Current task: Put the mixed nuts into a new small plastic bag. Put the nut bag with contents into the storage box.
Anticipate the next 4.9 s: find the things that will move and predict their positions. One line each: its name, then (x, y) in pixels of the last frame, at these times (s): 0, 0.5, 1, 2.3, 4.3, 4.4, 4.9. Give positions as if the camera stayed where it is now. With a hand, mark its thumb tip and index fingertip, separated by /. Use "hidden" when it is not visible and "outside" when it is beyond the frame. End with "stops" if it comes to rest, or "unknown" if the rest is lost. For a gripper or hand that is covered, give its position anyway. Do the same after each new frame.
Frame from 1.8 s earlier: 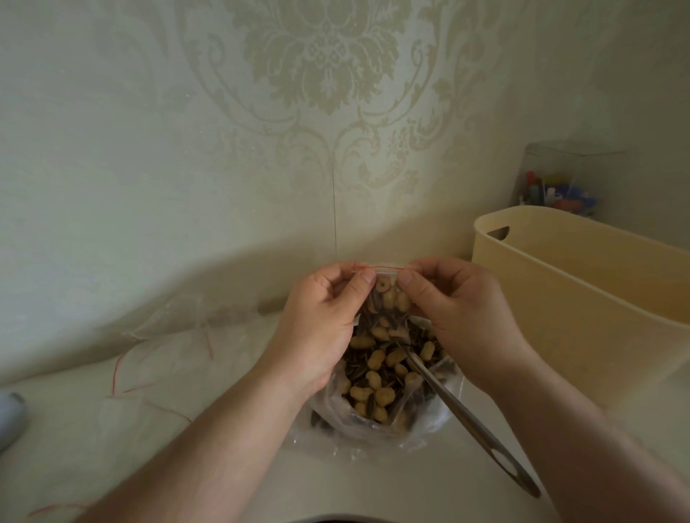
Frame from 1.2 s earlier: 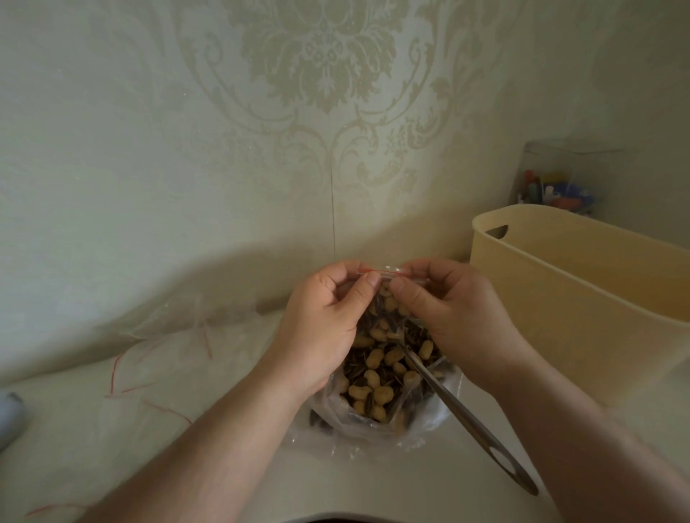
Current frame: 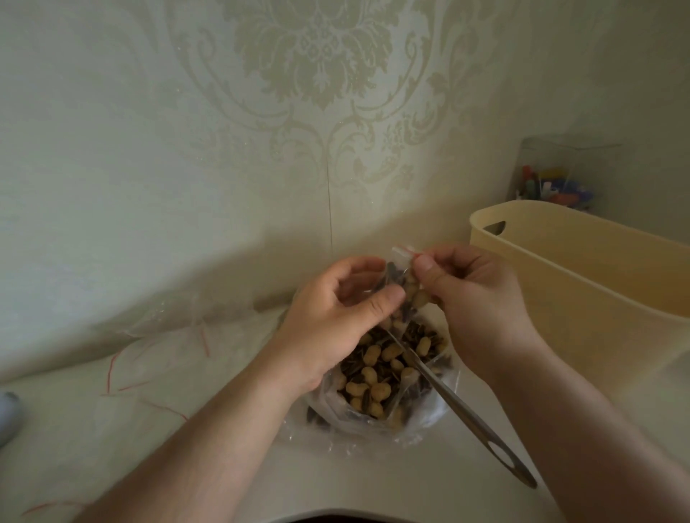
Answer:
small zip bag filled with nuts: (399, 289) (385, 283) (384, 267) (383, 286) (587, 305) (576, 293) (566, 294)
cream plastic storage box: (584, 297) (584, 297) (584, 297) (584, 297) (671, 296) (679, 290) (681, 292)
left hand: (402, 294)/(393, 268) (376, 292)/(369, 271) (371, 282)/(366, 254) (374, 266)/(381, 264) (596, 357)/(604, 346) (599, 363)/(611, 350) (591, 369)/(603, 356)
right hand: (417, 262)/(413, 266) (419, 247)/(411, 271) (437, 239)/(419, 245) (391, 274)/(383, 262) (622, 303)/(609, 303) (622, 282)/(602, 283) (583, 301)/(556, 291)

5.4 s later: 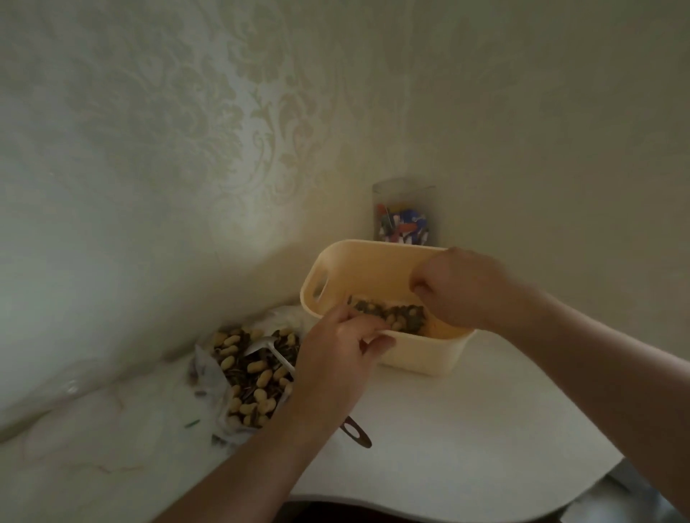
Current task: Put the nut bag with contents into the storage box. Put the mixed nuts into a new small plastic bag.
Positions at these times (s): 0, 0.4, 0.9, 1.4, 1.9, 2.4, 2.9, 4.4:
small clear zip bag with red seal: hidden hidden hidden (90, 427) (80, 414) (259, 303) (252, 317) (242, 335)
left hand: (392, 341)/(387, 325) (390, 311)/(392, 287) (175, 376)/(186, 367) (127, 476)/(136, 450) (86, 364)/(88, 358) (267, 315)/(265, 301) (248, 338)/(257, 327) (265, 346)/(249, 313)
right hand: (416, 277)/(414, 287) (432, 269)/(419, 271) (264, 326)/(253, 323) (245, 358)/(238, 366) (241, 358)/(230, 364) (262, 300)/(259, 308) (271, 321)/(264, 308) (246, 360)/(251, 349)

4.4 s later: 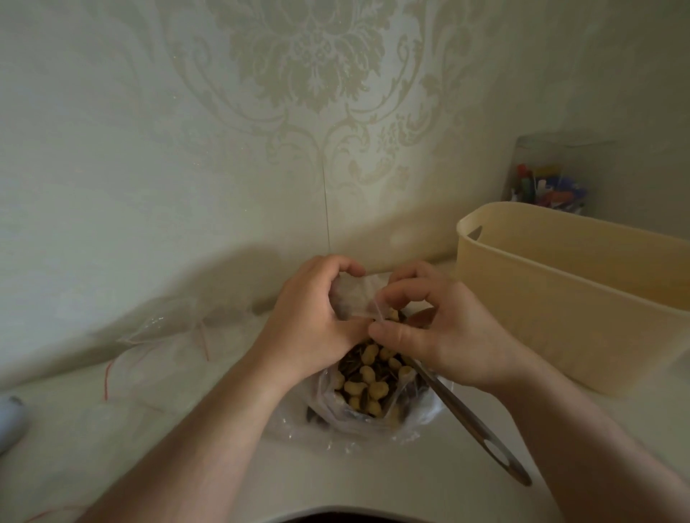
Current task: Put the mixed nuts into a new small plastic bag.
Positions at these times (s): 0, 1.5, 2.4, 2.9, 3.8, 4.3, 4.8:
small clear zip bag with red seal: (359, 297) (383, 278) (365, 312) (319, 281) (327, 345) (346, 306) (301, 290)
long metal spoon: (444, 394) (444, 394) (444, 394) (444, 394) (423, 277) (415, 273) (429, 264)
large clear bag of mixed nuts: (376, 377) (376, 377) (376, 377) (376, 377) (376, 377) (369, 386) (363, 371)
left hand: (385, 316)/(365, 271) (343, 270)/(351, 262) (395, 361)/(388, 284) (339, 275)/(345, 256) (349, 353)/(374, 337) (363, 301)/(375, 283) (324, 276)/(340, 273)
right hand: (366, 328)/(371, 315) (414, 263)/(407, 282) (398, 313)/(377, 322) (446, 386)/(408, 392) (410, 270)/(422, 292) (405, 261)/(411, 291) (418, 257)/(417, 281)

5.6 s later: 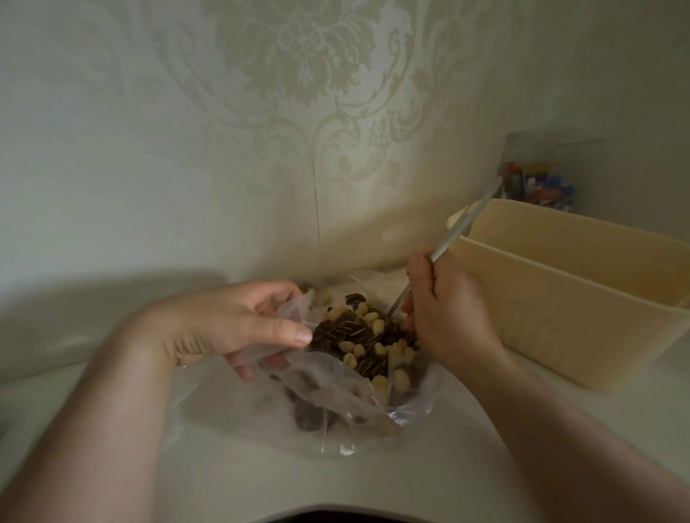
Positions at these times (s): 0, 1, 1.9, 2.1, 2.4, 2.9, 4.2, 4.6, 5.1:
small clear zip bag with red seal: (280, 329) (318, 279) (337, 289) (345, 288) (348, 293) (348, 292) (326, 292) (322, 309) (329, 314)
long metal spoon: (431, 259) (451, 250) (451, 176) (427, 174) (406, 181) (387, 183) (421, 269) (435, 275) (418, 277)
left hand: (310, 358)/(317, 316) (349, 301)/(349, 268) (373, 299)/(356, 266) (378, 301)/(353, 257) (381, 304)/(359, 273) (381, 304)/(359, 280) (364, 291)/(348, 271) (350, 338)/(343, 309) (359, 342)/(348, 315)
right hand: (417, 253)/(409, 278) (441, 241)/(430, 260) (442, 152)/(435, 185) (410, 162)/(410, 189) (383, 180)/(390, 201) (364, 185)/(380, 195) (408, 261)/(422, 279) (425, 267)/(440, 287) (413, 278)/(398, 285)

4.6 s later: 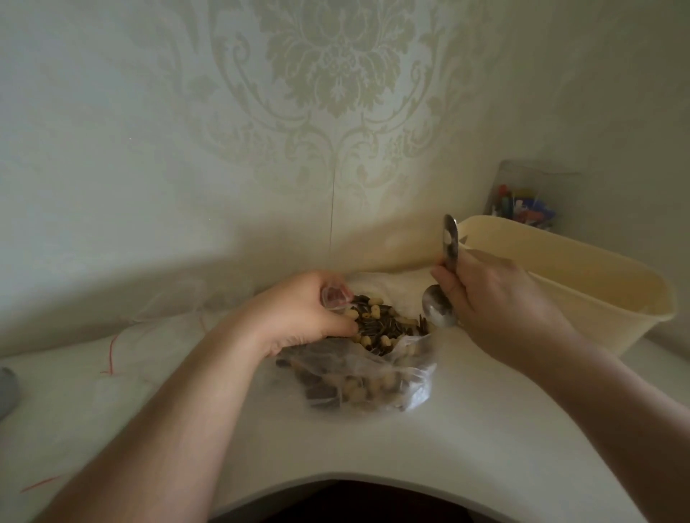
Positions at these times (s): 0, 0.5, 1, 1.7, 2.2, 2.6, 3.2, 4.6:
small clear zip bag with red seal: (335, 301) (342, 306) (383, 320) (368, 323) (366, 325) (375, 324) (360, 317) (376, 300)
long metal spoon: (445, 274) (430, 275) (438, 281) (487, 264) (446, 294) (443, 278) (459, 278) (474, 229)
large clear bag of mixed nuts: (363, 350) (365, 352) (391, 354) (387, 354) (387, 352) (388, 357) (383, 353) (381, 358)
left hand: (360, 328)/(354, 303) (370, 332)/(360, 307) (412, 349)/(401, 315) (392, 362)/(389, 320) (382, 360)/(382, 328) (391, 364)/(387, 321) (372, 345)/(377, 328) (405, 304)/(375, 314)
right hand: (435, 267)/(448, 285) (424, 276)/(410, 282) (435, 275)/(432, 292) (479, 260)/(465, 277) (445, 287)/(439, 300) (433, 271)/(438, 295) (449, 267)/(446, 291) (453, 227)/(447, 239)

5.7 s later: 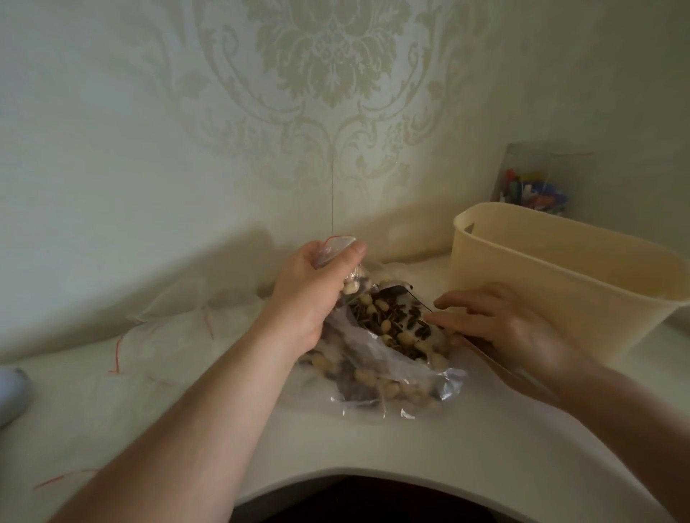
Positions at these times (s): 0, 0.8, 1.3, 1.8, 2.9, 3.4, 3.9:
small clear zip bag with red seal: (341, 267) (358, 297) (368, 298) (366, 294) (354, 283) (368, 277) (379, 271)
long metal spoon: (469, 345) (471, 252) (502, 204) (500, 243) (453, 360) (459, 360) (459, 360)
left hand: (371, 244)/(356, 254) (382, 311)/(379, 291) (399, 307)/(389, 291) (398, 306)/(378, 279) (362, 302)/(369, 273) (389, 292)/(369, 265) (397, 288)/(399, 260)
right hand: (456, 333)/(427, 317) (468, 232)/(452, 258) (483, 197)/(458, 220) (470, 235)/(445, 233) (468, 344)/(430, 335) (379, 265)/(380, 255) (394, 260)/(385, 255)

